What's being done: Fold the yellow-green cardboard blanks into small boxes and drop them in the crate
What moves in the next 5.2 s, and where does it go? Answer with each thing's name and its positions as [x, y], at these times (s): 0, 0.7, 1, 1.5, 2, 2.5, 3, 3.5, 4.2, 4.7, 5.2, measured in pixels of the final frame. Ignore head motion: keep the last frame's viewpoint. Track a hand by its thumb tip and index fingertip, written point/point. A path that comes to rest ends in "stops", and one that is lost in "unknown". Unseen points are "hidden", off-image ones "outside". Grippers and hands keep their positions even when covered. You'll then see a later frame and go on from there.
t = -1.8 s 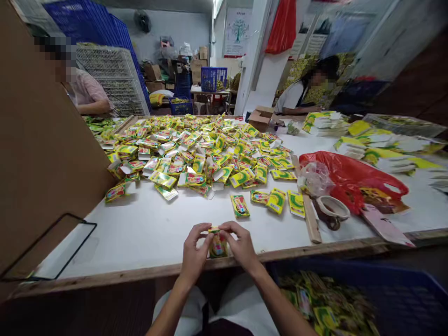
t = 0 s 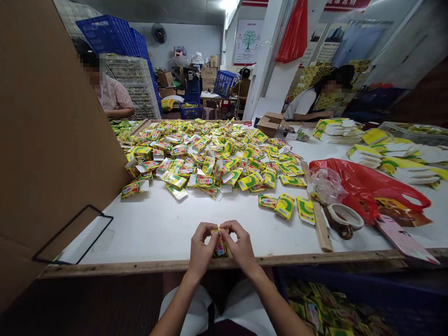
yellow-green cardboard box: [220, 244] [273, 249] hidden hidden hidden hidden hidden hidden hidden hidden hidden
yellow-green cardboard box: [204, 181] [204, 181] [205, 180] [221, 232] [227, 238] [229, 239] [232, 241] hidden hidden hidden hidden
yellow-green cardboard box: [177, 191] [177, 191] [177, 191] [177, 191] [177, 191] [177, 191] [177, 191] [176, 188] [226, 240] stops
left hand: [218, 231]/[218, 230] [213, 213]/[208, 205] [205, 183]/[199, 180] [216, 233]/[214, 220] [223, 229]/[223, 220] [226, 230]/[228, 229] [222, 231]/[225, 229] [185, 192]/[186, 193] [221, 231]/[221, 224] [221, 233]/[223, 229] [223, 230]/[224, 228]
right hand: [224, 229]/[221, 229] [275, 234]/[271, 234] [312, 251]/[310, 254] [229, 232]/[227, 223] [235, 228]/[232, 225] [231, 227]/[229, 228] [238, 231]/[235, 233] [304, 245]/[302, 241] [233, 232]/[231, 227] stops

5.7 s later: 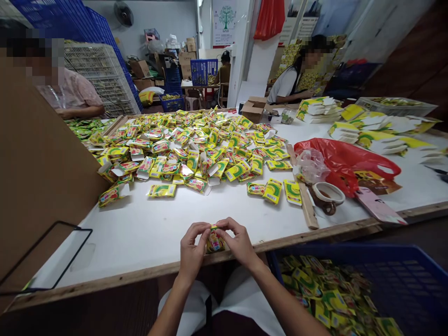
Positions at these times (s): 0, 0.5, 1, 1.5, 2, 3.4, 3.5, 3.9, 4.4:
yellow-green cardboard box: [272, 191] [272, 191] [246, 202] [209, 237] [208, 241] hidden hidden hidden hidden
yellow-green cardboard box: [255, 189] [255, 189] [255, 189] [255, 189] [255, 189] [215, 200] [214, 202] [206, 234] [207, 239]
left hand: [208, 231]/[212, 229] [205, 230]/[205, 225] [207, 230]/[205, 223] [203, 230]/[203, 221] [203, 231]/[205, 224] [202, 232]/[204, 230] [200, 231]/[202, 227] [206, 231]/[200, 215] [202, 233]/[202, 224]
right hand: [218, 229]/[215, 228] [281, 213]/[282, 213] [250, 203]/[254, 201] [218, 228]/[215, 220] [212, 225]/[209, 223] [222, 212]/[221, 211] [224, 212]/[223, 213] [221, 222]/[217, 221] [214, 222]/[211, 220]

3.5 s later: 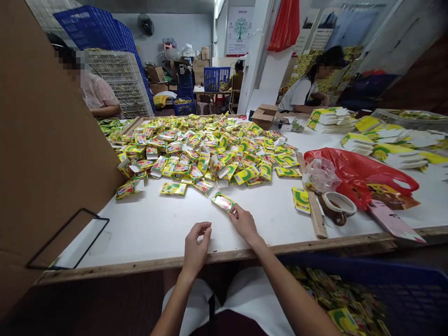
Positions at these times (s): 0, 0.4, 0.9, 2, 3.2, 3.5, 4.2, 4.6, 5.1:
yellow-green cardboard box: [223, 203] [216, 232] [216, 236] [221, 237] hidden hidden hidden hidden hidden
yellow-green cardboard box: [173, 189] [173, 189] [173, 189] [173, 189] [220, 233] [221, 237] [221, 237] [222, 238] [340, 265]
left hand: [210, 229]/[211, 225] [215, 229]/[210, 214] [212, 230]/[211, 222] [212, 227]/[214, 221] [212, 224]/[207, 217] [217, 227]/[222, 223] [219, 222]/[220, 222] [218, 223]/[220, 224] [205, 214]/[208, 206]
right hand: [232, 214]/[231, 214] [230, 222]/[226, 220] [223, 221]/[220, 219] [227, 223]/[224, 224] [226, 229]/[224, 217] [227, 225]/[223, 222] [225, 220]/[223, 221] [225, 221]/[223, 224] [332, 239]/[333, 242]

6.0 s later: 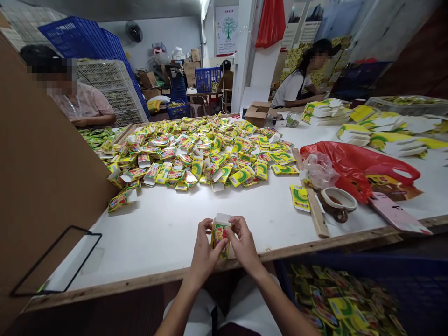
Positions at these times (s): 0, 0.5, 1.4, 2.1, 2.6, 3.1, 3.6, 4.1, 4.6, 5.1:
yellow-green cardboard box: [221, 236] [220, 244] [222, 245] [271, 237] hidden hidden hidden hidden hidden hidden
yellow-green cardboard box: hidden hidden hidden hidden [259, 170] [217, 234] [219, 241] [216, 244] stops
left hand: [222, 237]/[212, 222] [216, 237]/[215, 228] [218, 232]/[219, 230] [212, 238]/[211, 226] [219, 243]/[222, 239] [218, 242]/[212, 224] [214, 240]/[212, 226] [212, 236]/[210, 230] [211, 233]/[213, 230] [213, 236]/[215, 233]
right hand: [226, 228]/[230, 224] [225, 228]/[220, 231] [225, 229]/[222, 230] [271, 221]/[268, 222] [251, 176]/[254, 169] [220, 217]/[219, 216] [226, 231]/[222, 225] [221, 229]/[216, 226] [218, 229]/[217, 231] [219, 232]/[217, 233]

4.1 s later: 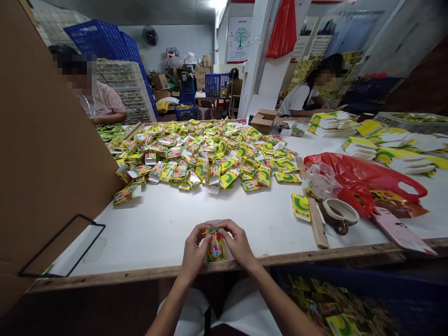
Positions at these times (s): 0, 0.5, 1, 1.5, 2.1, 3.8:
yellow-green cardboard box: [216, 244] [216, 246] [216, 246] [218, 242] [294, 258] hidden
left hand: [212, 235]/[211, 229] [212, 232]/[213, 230] [213, 235]/[215, 232] [218, 242]/[215, 226] [214, 239]/[214, 230] [214, 241]/[217, 239]
right hand: [221, 230]/[216, 227] [219, 229]/[217, 231] [219, 232]/[217, 233] [223, 231]/[221, 231] [292, 239]/[289, 242] [203, 192]/[207, 179]

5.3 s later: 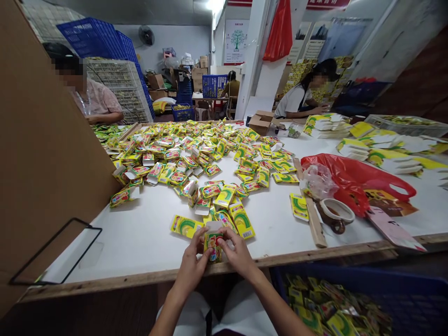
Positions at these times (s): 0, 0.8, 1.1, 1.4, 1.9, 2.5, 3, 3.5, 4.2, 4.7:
yellow-green cardboard box: [186, 227] [186, 227] [186, 227] [186, 227] [186, 227] [185, 231] [200, 237] [204, 246] [201, 250] [202, 251]
left hand: [211, 247]/[207, 229] [206, 239]/[205, 235] [207, 236]/[208, 233] [207, 238]/[208, 232] [220, 248]/[213, 227] [201, 234]/[191, 228] [197, 248]/[189, 231] [198, 247]/[196, 229] [197, 241]/[200, 238] [196, 237]/[200, 236]
right hand: [220, 239]/[216, 236] [217, 236]/[212, 233] [213, 233]/[212, 234] [213, 234]/[211, 233] [225, 240]/[223, 237] [244, 250]/[238, 250] [208, 237]/[211, 224] [213, 245]/[206, 234] [203, 241]/[200, 239] [203, 236]/[200, 235]

